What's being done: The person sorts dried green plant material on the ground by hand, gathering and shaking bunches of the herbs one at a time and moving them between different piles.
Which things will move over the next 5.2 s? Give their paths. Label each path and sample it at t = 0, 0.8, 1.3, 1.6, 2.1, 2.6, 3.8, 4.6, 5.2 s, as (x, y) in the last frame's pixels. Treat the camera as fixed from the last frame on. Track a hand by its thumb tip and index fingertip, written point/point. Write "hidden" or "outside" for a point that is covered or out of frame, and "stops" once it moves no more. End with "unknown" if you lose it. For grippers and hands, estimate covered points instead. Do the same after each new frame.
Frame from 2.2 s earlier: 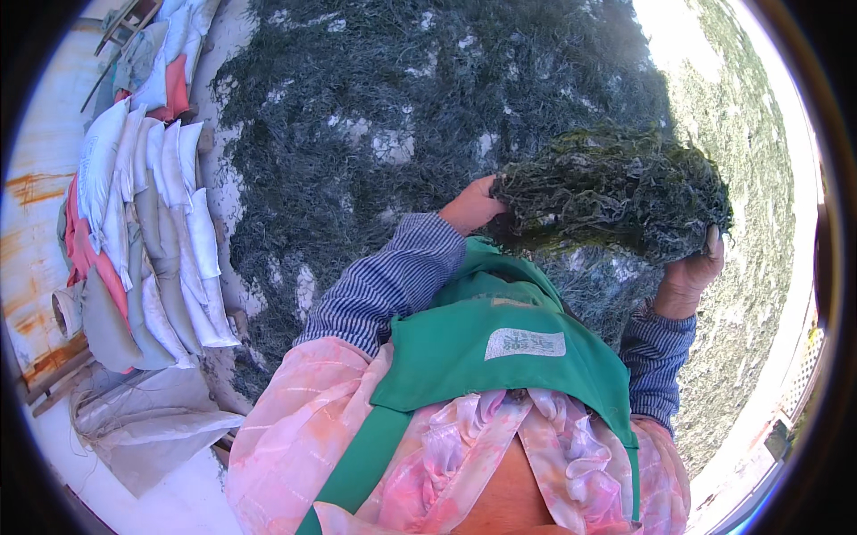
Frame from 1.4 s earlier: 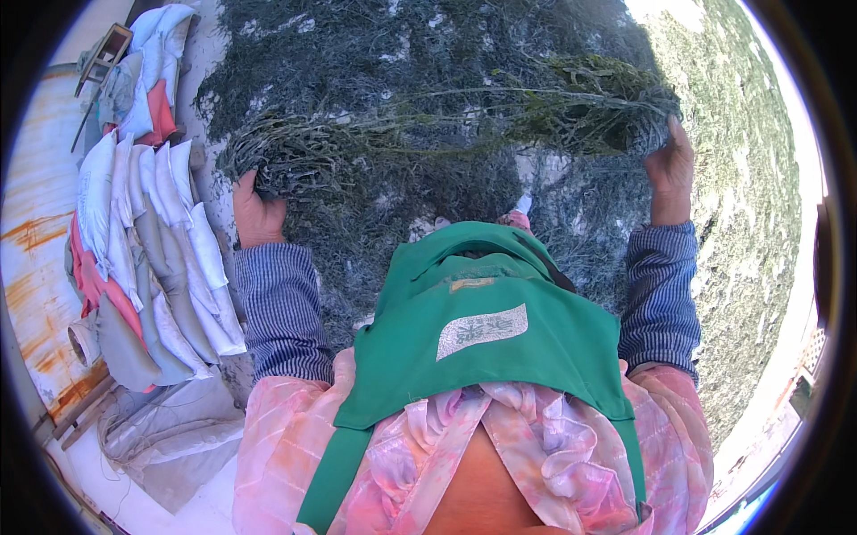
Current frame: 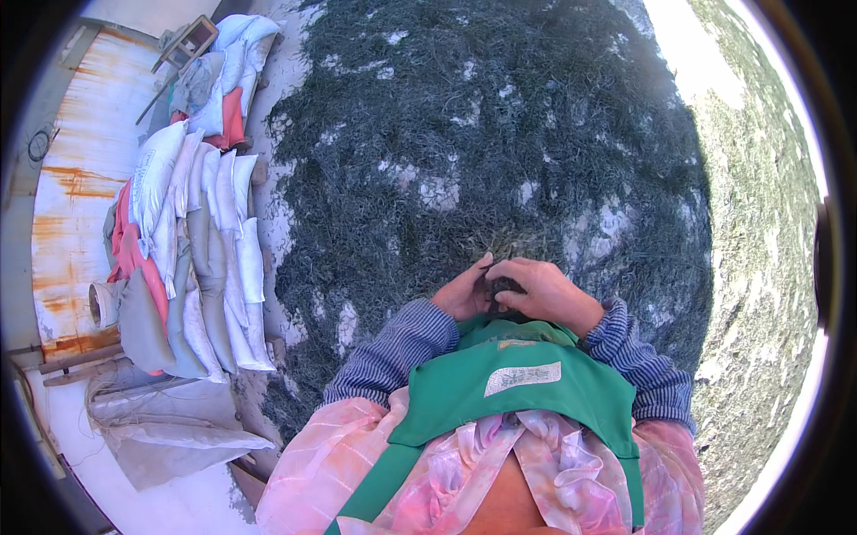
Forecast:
large tangled bunch of dried green herbs: (502, 288) (513, 187) hidden hidden hidden hidden hidden hidden hidden
small tangled bunch of dried green herbs: hidden hidden hidden hidden (571, 193) (611, 213) (691, 182) (751, 225) (728, 218)
left hand: (487, 258)/(509, 269) (490, 145)/(495, 146) (493, 34)/(468, 36) (561, 164)/(542, 155) (576, 204)/(562, 191) (608, 196)/(607, 207) (681, 149)/(675, 156) (749, 185)/(743, 195) (730, 216)/(724, 217)
right hand: (510, 297)/(502, 274) (647, 278)/(644, 269) (685, 232)/(682, 227) (634, 254)/(633, 249) (617, 271)/(617, 265) (622, 222)/(611, 226) (709, 198)/(703, 193) (766, 235)/(753, 218) (737, 217)/(725, 206)

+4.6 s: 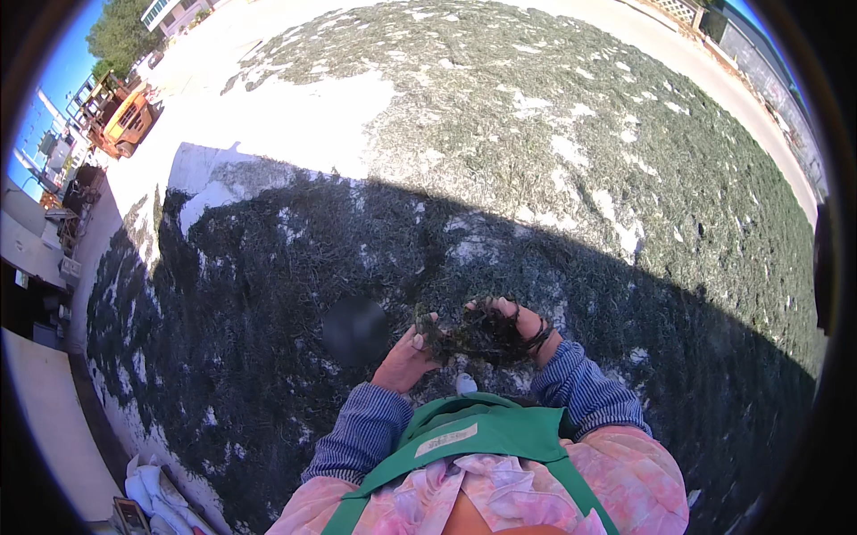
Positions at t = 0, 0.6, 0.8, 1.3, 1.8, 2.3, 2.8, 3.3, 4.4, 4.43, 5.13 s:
small tangled bunch of dried green herbs: (475, 334) (465, 316) (456, 297) (346, 237) (437, 315) hidden hidden hidden hidden hidden hidden
stringy bunch of dried green herbs: hidden hidden hidden hidden hidden hidden hidden (378, 292) (418, 249) (421, 247) (396, 244)
left hand: (422, 333)/(438, 318) (461, 325)/(463, 317) (430, 298)/(435, 290) (326, 259)/(322, 258) (400, 333)/(399, 333) (307, 311)/(302, 324) (429, 277)/(422, 278) (429, 258)/(422, 259) (403, 253)/(408, 250) (404, 257)/(406, 253) (400, 264)/(393, 271)
right hand: (499, 303)/(473, 305) (468, 304)/(453, 301) (471, 276)/(461, 278) (471, 233)/(469, 237) (519, 240)/(519, 241) (418, 215)/(423, 218) (349, 275)/(352, 257) (379, 285)/(371, 282) (420, 229)/(419, 233) (420, 224)/(418, 229) (406, 182)/(402, 184)

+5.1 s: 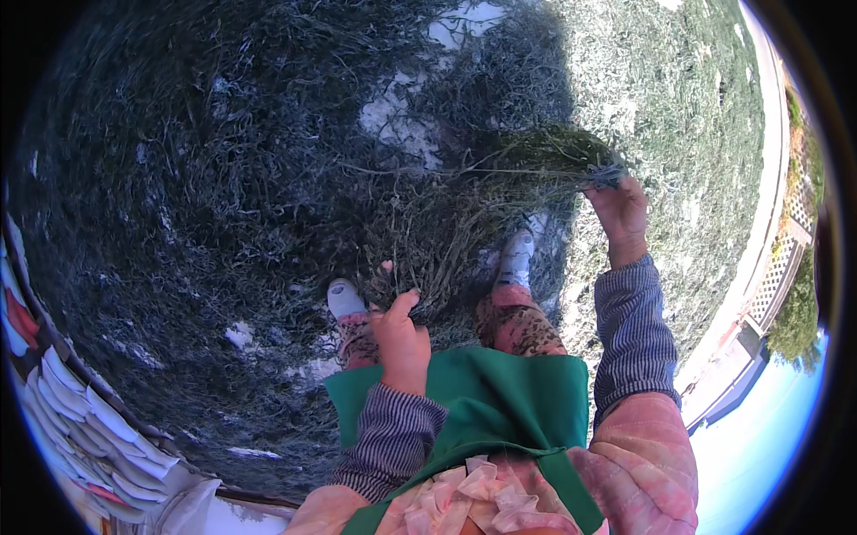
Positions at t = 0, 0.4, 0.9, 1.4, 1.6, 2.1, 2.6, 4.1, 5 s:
stringy bunch of dried green herbs: (455, 214) (440, 244) (432, 248) (409, 230) (422, 235) (411, 207) (395, 185) hidden hidden
dark bunch of dried green herbs: hidden hidden (500, 101) (500, 101) (517, 102) (549, 177) (617, 47) (552, 293) (551, 349)
left hand: (414, 294)/(388, 266) (428, 290)/(401, 259) (445, 304)/(425, 275) (421, 285)/(388, 254) (431, 298)/(404, 264) (421, 248)/(370, 205) (383, 268)/(361, 247) (473, 361)/(469, 336) (526, 375)/(521, 339)
right hand: (622, 177)/(610, 157) (525, 264)/(511, 256) (485, 146)/(491, 137) (523, 136)/(535, 119) (512, 115)/(534, 113) (585, 204)/(574, 194) (667, 74)/(641, 60) (551, 287)/(547, 275) (572, 341)/(567, 336)

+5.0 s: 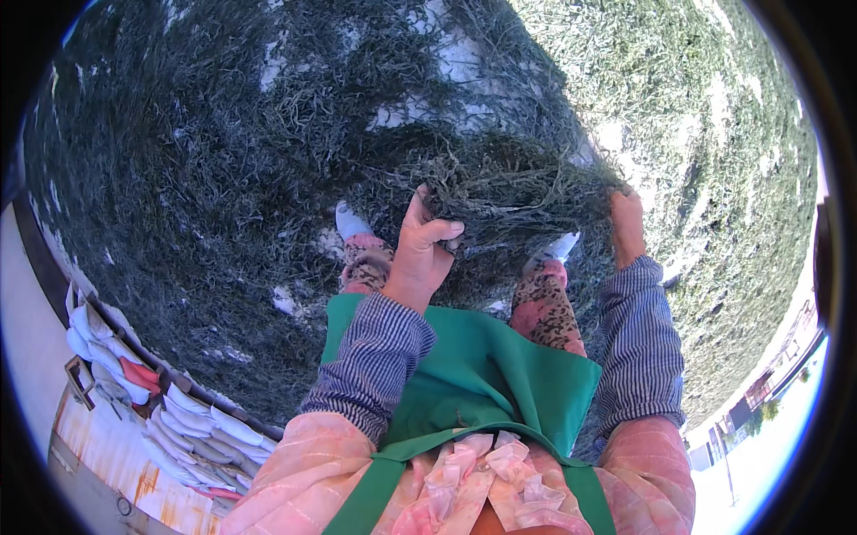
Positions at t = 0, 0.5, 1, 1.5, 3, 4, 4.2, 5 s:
thick bunch of dried green herbs: hidden hidden hidden (441, 215) (381, 236) (414, 360) (353, 469) (429, 475)
left hand: (456, 227)/(441, 182) (382, 202)/(355, 167) (403, 269)/(366, 244) (482, 329)/(474, 303) (384, 347)/(371, 332) (395, 387)/(393, 380) (345, 421)/(338, 416) (331, 469)/(325, 455)
right hand: (611, 191)/(603, 186) (694, 177)/(688, 171) (572, 235)/(577, 218) (494, 223)/(494, 198) (419, 245)/(415, 229) (546, 284)/(502, 264) (544, 514)/(433, 432) (491, 533)/(509, 481)

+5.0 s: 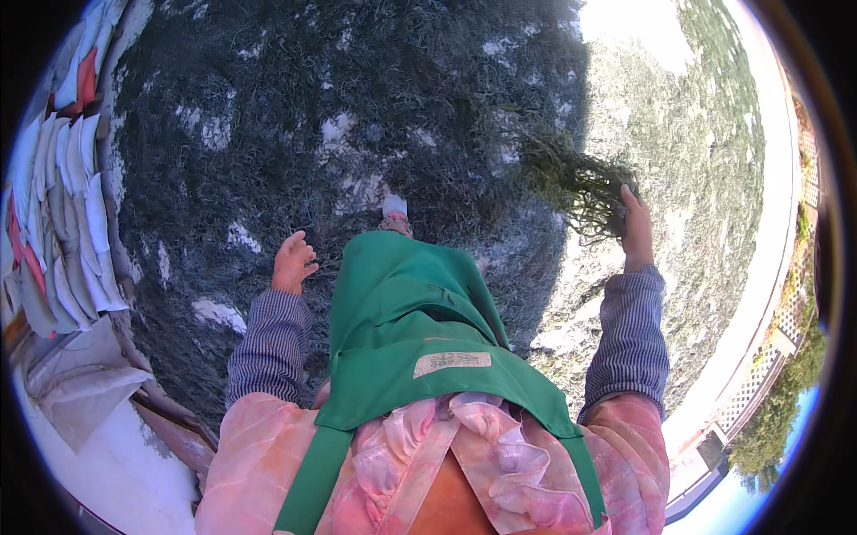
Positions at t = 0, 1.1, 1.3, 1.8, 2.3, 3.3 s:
small tuft of dried green herbs: hidden hidden hidden (378, 131) (397, 188) hidden
left hand: (308, 243)/(303, 232) (337, 302)/(329, 285) (349, 286)/(346, 273) (357, 264)/(357, 249) (352, 247)/(352, 235) (363, 260)/(364, 248)
right hand: (624, 180)/(617, 180) (527, 238)/(529, 225) (460, 236)/(463, 224) (382, 140)/(380, 127) (402, 198)/(403, 190) (427, 220)/(439, 213)

